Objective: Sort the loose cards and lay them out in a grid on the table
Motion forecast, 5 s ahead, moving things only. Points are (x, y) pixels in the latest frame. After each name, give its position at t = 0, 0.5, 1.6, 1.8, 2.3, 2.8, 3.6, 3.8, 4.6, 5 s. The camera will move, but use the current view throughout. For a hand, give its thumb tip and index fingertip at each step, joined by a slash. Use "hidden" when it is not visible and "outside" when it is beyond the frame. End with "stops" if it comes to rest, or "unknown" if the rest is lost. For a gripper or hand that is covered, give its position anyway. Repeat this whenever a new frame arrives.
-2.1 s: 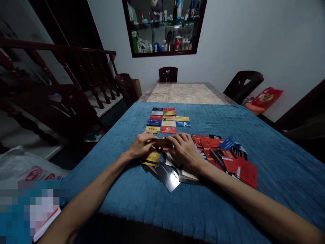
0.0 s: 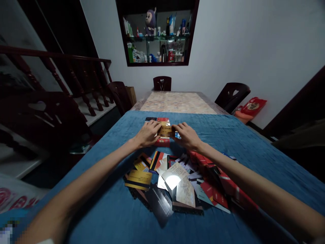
gold-brown card: (166, 129) (165, 123) (163, 123) (164, 123) (164, 123) (163, 123) (164, 126) stops
glossy black card: (159, 204) (159, 204) (159, 204) (159, 204) (159, 204) (159, 204) (159, 204) (159, 204) (155, 202) (151, 195)
left hand: (158, 136)/(163, 127) (160, 126)/(162, 122) (159, 125)/(159, 126) (159, 125)/(159, 125) (159, 125)/(160, 125) (157, 127)/(159, 125) (159, 150)/(164, 145) (161, 160)/(165, 156) (159, 168)/(165, 165) (160, 169)/(164, 167)
right hand: (174, 136)/(172, 128) (172, 127)/(170, 122) (169, 126)/(168, 125) (168, 126)/(168, 125) (169, 126)/(168, 125) (173, 126)/(169, 123) (177, 150)/(172, 148) (172, 173)/(167, 170) (165, 220)/(158, 201) (161, 209)/(156, 198)

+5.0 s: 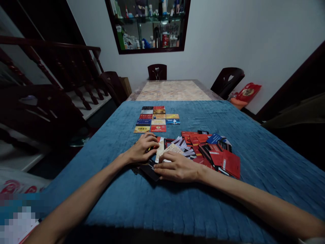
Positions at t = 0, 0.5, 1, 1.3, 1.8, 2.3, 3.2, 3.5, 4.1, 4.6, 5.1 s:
glossy black card: (150, 172) (158, 152) (163, 143) (164, 143) (163, 144) (162, 144) (163, 141) (163, 141) (161, 136) (154, 119) (149, 105)
left hand: (157, 150)/(160, 149) (155, 148)/(160, 148) (150, 141)/(156, 142) (152, 144)/(157, 141) (153, 143)/(157, 140) (152, 142)/(156, 139) (154, 146)/(159, 135) (155, 146)/(160, 133) (152, 141)/(158, 128) (147, 124)/(151, 113) (143, 110)/(146, 103)
right hand: (158, 180)/(154, 173) (168, 149)/(163, 149) (173, 141)/(170, 140) (173, 142)/(170, 141) (172, 146)/(166, 139) (169, 147)/(165, 138) (171, 144)/(167, 134) (170, 146)/(167, 134) (170, 140)/(165, 129) (163, 123)/(156, 114) (156, 108)/(153, 103)

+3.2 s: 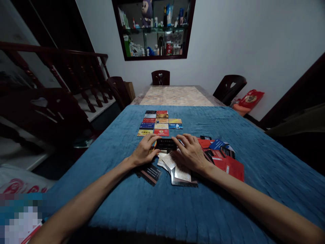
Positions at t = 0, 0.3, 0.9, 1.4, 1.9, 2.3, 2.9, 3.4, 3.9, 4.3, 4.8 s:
glossy black card: (166, 144) (165, 144) (164, 137) (157, 119) (152, 107) (151, 105) (150, 108) (149, 110) (150, 110) stops
left hand: (157, 149)/(162, 139) (158, 149)/(163, 137) (156, 144)/(162, 132) (151, 127)/(155, 117) (148, 114)/(150, 108) (147, 111)/(150, 106) (145, 112)/(147, 110) (145, 114)/(147, 113) (146, 113)/(148, 115) (146, 113)/(148, 113) (145, 112)/(147, 109)
right hand: (174, 148)/(170, 138) (173, 150)/(170, 138) (173, 144)/(169, 133) (166, 127)/(160, 118) (160, 112)/(157, 107) (159, 110)/(156, 106) (156, 112)/(154, 110) (156, 113)/(154, 112) (155, 113)/(154, 113) (155, 112)/(154, 112) (158, 111)/(156, 109)

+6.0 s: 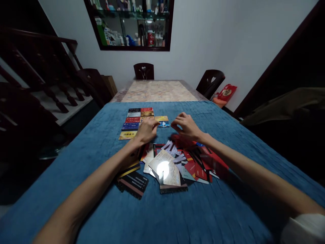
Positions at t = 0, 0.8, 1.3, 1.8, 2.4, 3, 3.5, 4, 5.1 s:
red card with round emblem: (217, 163) (215, 163) (206, 162) (187, 157) (179, 158) (177, 157) (176, 155) (176, 151) (176, 147)
blue card with white text: hidden (205, 140) (197, 139) (183, 142) stops
left hand: (157, 124)/(161, 126) (213, 168)/(215, 157) (207, 170)/(207, 159) (186, 172)/(184, 159) (171, 165)/(178, 161) (178, 169)/(175, 162) (177, 167)/(175, 166) (169, 155)/(174, 152) (166, 153)/(173, 150)
right hand: (172, 126)/(171, 128) (213, 137)/(211, 135) (205, 144)/(201, 140) (189, 150)/(183, 144) (187, 159)/(177, 152) (186, 164)/(178, 155) (185, 166)/(178, 157) (187, 154)/(182, 155) (188, 150)/(185, 151)

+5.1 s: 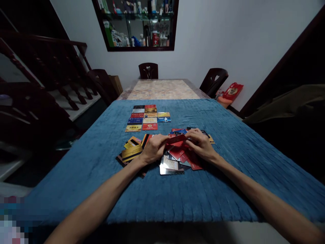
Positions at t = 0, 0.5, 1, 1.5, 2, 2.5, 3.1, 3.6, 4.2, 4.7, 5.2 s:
red card with round emblem: (176, 140) (178, 138) (175, 143) (172, 142) (171, 141) (170, 137) (154, 125) (150, 126) stops
left hand: (166, 142)/(172, 140) (168, 143)/(173, 140) (168, 142)/(172, 137) (164, 141)/(169, 137) (162, 140)/(167, 135) (161, 143)/(166, 131) (147, 131)/(150, 122) (144, 130)/(146, 126) (143, 132)/(145, 129) stops
right hand: (185, 140)/(183, 141) (185, 135)/(182, 133) (177, 138)/(172, 137) (177, 146)/(173, 137) (178, 148)/(174, 135) (178, 143)/(176, 132) (161, 131)/(160, 121) (156, 130)/(155, 123) (155, 131)/(155, 126) stops

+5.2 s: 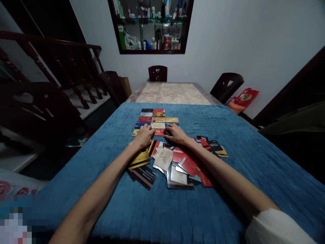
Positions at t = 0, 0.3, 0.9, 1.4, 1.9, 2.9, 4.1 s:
beige card with printed text: (164, 159) (164, 159) (164, 159) (164, 159) (163, 157) (161, 153) (159, 148)
left hand: (150, 135)/(154, 136) (151, 136)/(154, 137) (156, 140)/(158, 140) (169, 175)/(166, 158) (162, 164)/(161, 155) (161, 160)/(156, 157) (152, 148)/(152, 154)
right hand: (164, 136)/(164, 133) (164, 136)/(163, 133) (171, 138)/(167, 136) (167, 153)/(164, 151) (169, 157)/(164, 153) (165, 159)/(165, 151) (168, 147)/(163, 144)

